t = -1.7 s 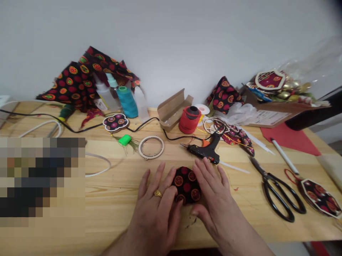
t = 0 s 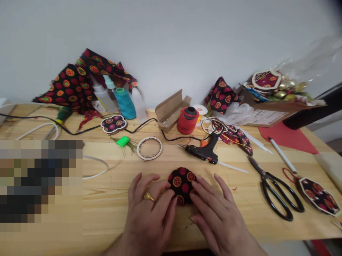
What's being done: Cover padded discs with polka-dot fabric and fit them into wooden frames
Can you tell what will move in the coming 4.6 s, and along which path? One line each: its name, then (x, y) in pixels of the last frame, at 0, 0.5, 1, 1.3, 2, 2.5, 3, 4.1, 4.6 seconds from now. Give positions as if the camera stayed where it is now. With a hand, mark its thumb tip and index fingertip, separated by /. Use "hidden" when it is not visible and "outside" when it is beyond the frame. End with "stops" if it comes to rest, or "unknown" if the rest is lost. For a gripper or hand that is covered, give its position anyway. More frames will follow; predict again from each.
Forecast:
left hand: (173, 196)/(177, 195) (175, 195)/(176, 194) (174, 197)/(179, 181) (175, 197)/(178, 179) (176, 193)/(175, 175) (165, 195)/(178, 197) (164, 197)/(178, 188) (164, 197)/(178, 183) (161, 204)/(178, 186)
right hand: (195, 216)/(190, 196) (194, 219)/(189, 205) (174, 204)/(176, 171) (176, 206)/(179, 171) (190, 212)/(190, 186) (186, 233)/(185, 204) (181, 219)/(183, 180) (196, 185)/(188, 177) (194, 194)/(187, 196)

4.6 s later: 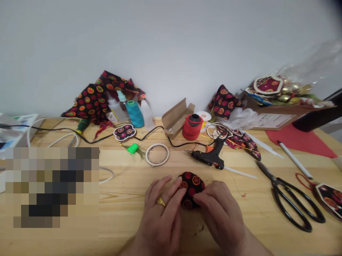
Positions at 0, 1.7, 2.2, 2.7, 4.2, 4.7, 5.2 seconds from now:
white cable: (112, 174) hidden hidden (113, 133) hidden (100, 140) (119, 129)
right hand: (201, 198)/(195, 200) (203, 200)/(203, 205) (203, 199)/(203, 207) (203, 198)/(202, 206) (201, 196)/(200, 206) (179, 210)/(186, 174) (180, 206)/(186, 174)

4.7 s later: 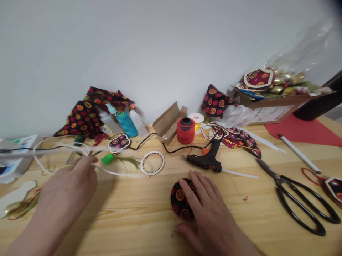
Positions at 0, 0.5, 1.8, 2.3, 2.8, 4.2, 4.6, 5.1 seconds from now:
white cable: (91, 156) (110, 143) (122, 147) (102, 170) stops
flower-shaped framed fabric ornament: (119, 144) (119, 144) (115, 142) (100, 133) (115, 143) (105, 150) stops
left hand: (95, 165)/(97, 164) (121, 157)/(129, 141) (128, 145)/(114, 148) (116, 136)/(97, 135) (128, 144)/(124, 140) unknown
right hand: (177, 221)/(181, 182) (177, 217)/(181, 182) (178, 213)/(182, 183) (178, 213)/(183, 183) (179, 213)/(182, 183) (183, 214)/(184, 182) (185, 213)/(185, 180) (200, 203)/(203, 180)

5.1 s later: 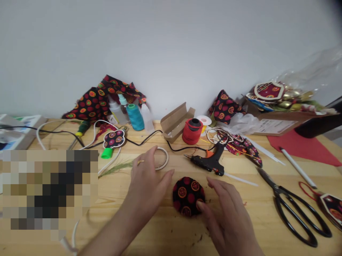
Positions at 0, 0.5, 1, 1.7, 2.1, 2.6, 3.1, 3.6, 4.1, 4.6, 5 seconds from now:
round wooden ring frame: (159, 158) (157, 158) (168, 167) (191, 186) (189, 188) (191, 185) (189, 186) (187, 189) (197, 179) (181, 179) (170, 163)
left hand: (168, 167)/(156, 149) (162, 162)/(148, 147) unknown
right hand: (202, 202)/(208, 181) (204, 204)/(211, 181) (193, 209)/(201, 178) (204, 188)/(201, 193) (202, 187)/(201, 193) (206, 187)/(202, 191) (217, 209)/(202, 194) (220, 214)/(201, 199) (214, 189)/(210, 190) (223, 177)/(213, 171) (220, 159)/(205, 154)

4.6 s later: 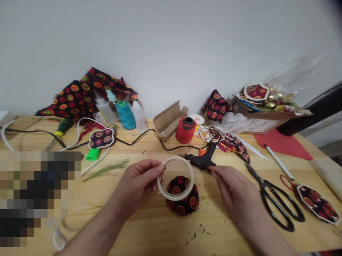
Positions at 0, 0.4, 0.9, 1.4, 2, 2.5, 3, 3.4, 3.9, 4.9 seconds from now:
round wooden ring frame: (175, 178) (164, 163) (161, 161) (164, 162) (177, 189) (185, 219) (159, 170) (145, 143) (164, 166) (164, 166)
black hot glue gun: (204, 159) (202, 161) (206, 164) (218, 157) (209, 156) (200, 161) (218, 150) (220, 162) (212, 178) (208, 180)
left hand: (166, 167)/(164, 172) (156, 158)/(154, 162) (154, 157)/(153, 161) (155, 158)/(155, 163) (164, 172)/(164, 177) (173, 187)/(174, 189) unknown
right hand: (216, 175)/(206, 170) (212, 157)/(198, 153) (217, 159)/(204, 158) (217, 168)/(208, 156) (209, 166)/(204, 158) (198, 174)/(193, 161) (213, 162)/(209, 152) (211, 171)/(210, 163) (207, 188)/(212, 188) (203, 188)/(214, 191)

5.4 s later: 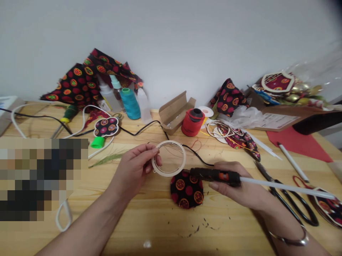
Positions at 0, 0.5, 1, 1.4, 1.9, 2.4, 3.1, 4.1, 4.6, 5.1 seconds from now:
round wooden ring frame: (169, 158) (169, 158) (168, 157) (164, 152) stops
black hot glue gun: (215, 176) (215, 175) (221, 175) (229, 183) (213, 196) (209, 200) (213, 201) (252, 187) (243, 191) (240, 191)
right hand: (208, 182)/(218, 187) (208, 182)/(215, 186) (213, 179)/(225, 186) (222, 193)/(227, 193) (210, 208)/(216, 206) (205, 213)/(211, 209) (208, 213)/(218, 210) (251, 194)/(252, 195) (237, 197)/(247, 203) (235, 195)/(242, 200)

